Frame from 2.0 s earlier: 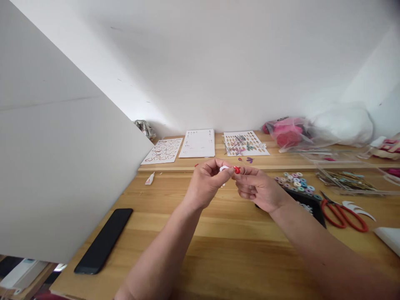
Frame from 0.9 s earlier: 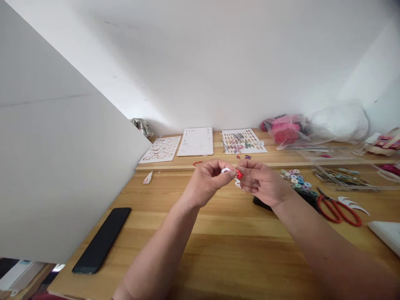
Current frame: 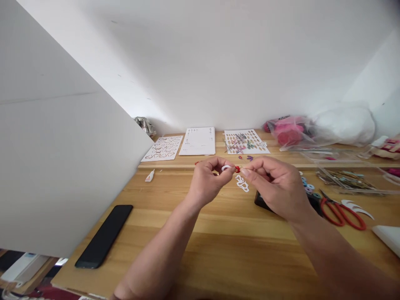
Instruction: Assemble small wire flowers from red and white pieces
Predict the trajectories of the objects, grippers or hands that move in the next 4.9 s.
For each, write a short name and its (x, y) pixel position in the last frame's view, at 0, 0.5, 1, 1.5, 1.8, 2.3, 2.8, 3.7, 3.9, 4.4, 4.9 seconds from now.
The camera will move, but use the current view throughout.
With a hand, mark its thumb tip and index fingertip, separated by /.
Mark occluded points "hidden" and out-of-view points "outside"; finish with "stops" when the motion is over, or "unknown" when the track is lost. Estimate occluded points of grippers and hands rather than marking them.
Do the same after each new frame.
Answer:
wire flower with red and white pieces: (233, 168) (239, 176) (238, 172) (227, 162) (226, 162) (239, 175) (239, 174) (229, 165) (233, 170) (238, 175) (239, 176)
left hand: (236, 167)/(232, 170) (243, 176)/(239, 178) (241, 171)/(237, 175) (231, 160)/(226, 164) (229, 161)/(226, 164) (241, 174)/(237, 176) (243, 173)/(237, 175) (230, 165)/(229, 167) (235, 169)/(232, 172) (240, 175)/(236, 178) (242, 176)/(237, 179)
right hand: (242, 170)/(245, 176) (245, 165)/(246, 170) (243, 168)/(247, 171) (232, 175)/(239, 179) (230, 176)/(236, 182) (249, 162)/(250, 168) (245, 164)/(246, 169) (239, 174)/(241, 181) (247, 166)/(247, 170) stops

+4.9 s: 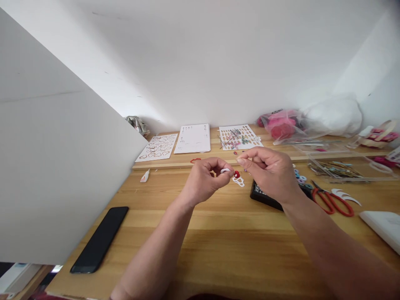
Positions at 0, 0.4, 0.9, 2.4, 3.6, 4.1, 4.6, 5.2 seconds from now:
wire flower with red and white pieces: (233, 172) (231, 169) (224, 161) (231, 169) (227, 163) (220, 158) (233, 169) (234, 175)
left hand: (235, 171)/(231, 175) (233, 168)/(229, 170) (227, 160)/(223, 164) (233, 168)/(229, 171) (229, 162)/(224, 166) (222, 156)/(220, 160) (235, 170)/(230, 172) (236, 175)/(231, 178)
right hand: (240, 159)/(240, 163) (237, 160)/(241, 164) (228, 169)/(233, 172) (237, 160)/(239, 163) (233, 163)/(237, 166) (226, 169)/(231, 178) (242, 159)/(240, 162) (239, 162)/(237, 164)

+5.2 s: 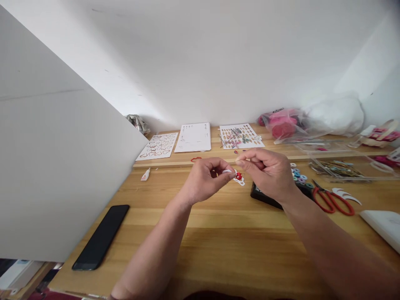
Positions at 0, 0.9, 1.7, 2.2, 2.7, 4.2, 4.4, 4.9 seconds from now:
wire flower with red and white pieces: (234, 173) (220, 157) (230, 167) (219, 157) (220, 157) (231, 170) (230, 168) (220, 159)
left hand: (237, 173)/(232, 176) (221, 157)/(220, 160) (233, 167)/(226, 168) (222, 156)/(219, 159) (222, 156)/(219, 160) (234, 171)/(227, 173) (233, 169)/(226, 171) (220, 159)/(218, 161)
right hand: (240, 161)/(237, 163) (225, 170)/(231, 177) (233, 162)/(237, 165) (226, 168)/(234, 174) (225, 172)/(227, 178) (232, 163)/(236, 167) (232, 167)/(236, 171) (224, 170)/(230, 176)

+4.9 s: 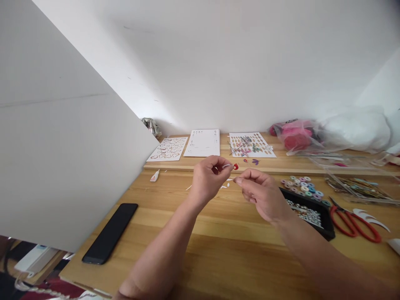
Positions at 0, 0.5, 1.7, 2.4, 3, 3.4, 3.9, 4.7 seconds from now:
wire flower with red and white pieces: (232, 167) (241, 179) (238, 175) (237, 171) (242, 182) (243, 180) (241, 174) (237, 174)
left hand: (232, 167)/(230, 169) (240, 181)/(238, 182) (235, 177)/(235, 178) (240, 171)/(234, 174) (240, 183)/(240, 184) (246, 182)/(240, 182) (244, 175)/(237, 176) (234, 176)/(235, 177)
right hand: (236, 178)/(242, 186) (248, 175)/(247, 180) (246, 175)/(251, 183) (241, 179)/(245, 180) (246, 175)/(252, 182) (247, 174)/(251, 177) (246, 176)/(250, 178) (241, 176)/(247, 183)

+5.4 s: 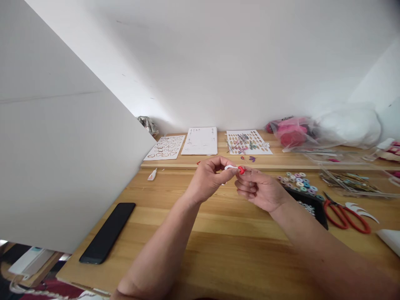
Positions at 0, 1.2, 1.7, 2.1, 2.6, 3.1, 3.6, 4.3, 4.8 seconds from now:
wire flower with red and white pieces: (236, 168) (235, 167) (236, 165) (238, 164) (239, 166) (237, 171) (235, 173) (232, 179) (231, 181)
left hand: (240, 169)/(234, 170) (238, 168)/(234, 171) (239, 165)/(235, 169) (240, 168)/(235, 170) (239, 174)/(236, 171) (234, 176)/(235, 176) (227, 177)/(231, 178) (222, 178)/(231, 182) (223, 180)/(230, 183)
right hand: (239, 174)/(244, 176) (239, 174)/(241, 157) (238, 170)/(237, 168) (240, 166)/(239, 164) (241, 166)/(241, 167) (239, 169)/(241, 174) (236, 171)/(236, 174) (234, 178)/(238, 183) (234, 179)/(238, 185)

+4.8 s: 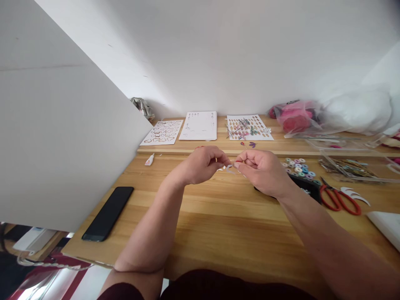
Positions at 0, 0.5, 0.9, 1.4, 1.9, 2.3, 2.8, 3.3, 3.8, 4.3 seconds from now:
wire flower with red and white pieces: (231, 165) (231, 167) (229, 171) (243, 152) (248, 154) (248, 152) (247, 150) (239, 152) (244, 152) (243, 151)
left hand: (223, 164)/(230, 168) (222, 165)/(228, 170) (222, 167)/(226, 173) (232, 153)/(235, 153) (232, 161)/(242, 157) (231, 161)/(242, 156) (227, 154)/(241, 150) (220, 150)/(230, 153) (227, 153)/(232, 155) (232, 155)/(233, 156)
right hand: (234, 164)/(238, 169) (233, 167)/(236, 172) (230, 169)/(233, 172) (248, 158)/(245, 158) (254, 161)/(253, 160) (255, 160)/(255, 157) (256, 158)/(253, 154) (249, 157)/(245, 154) (247, 152)/(248, 156) (246, 149)/(248, 153)

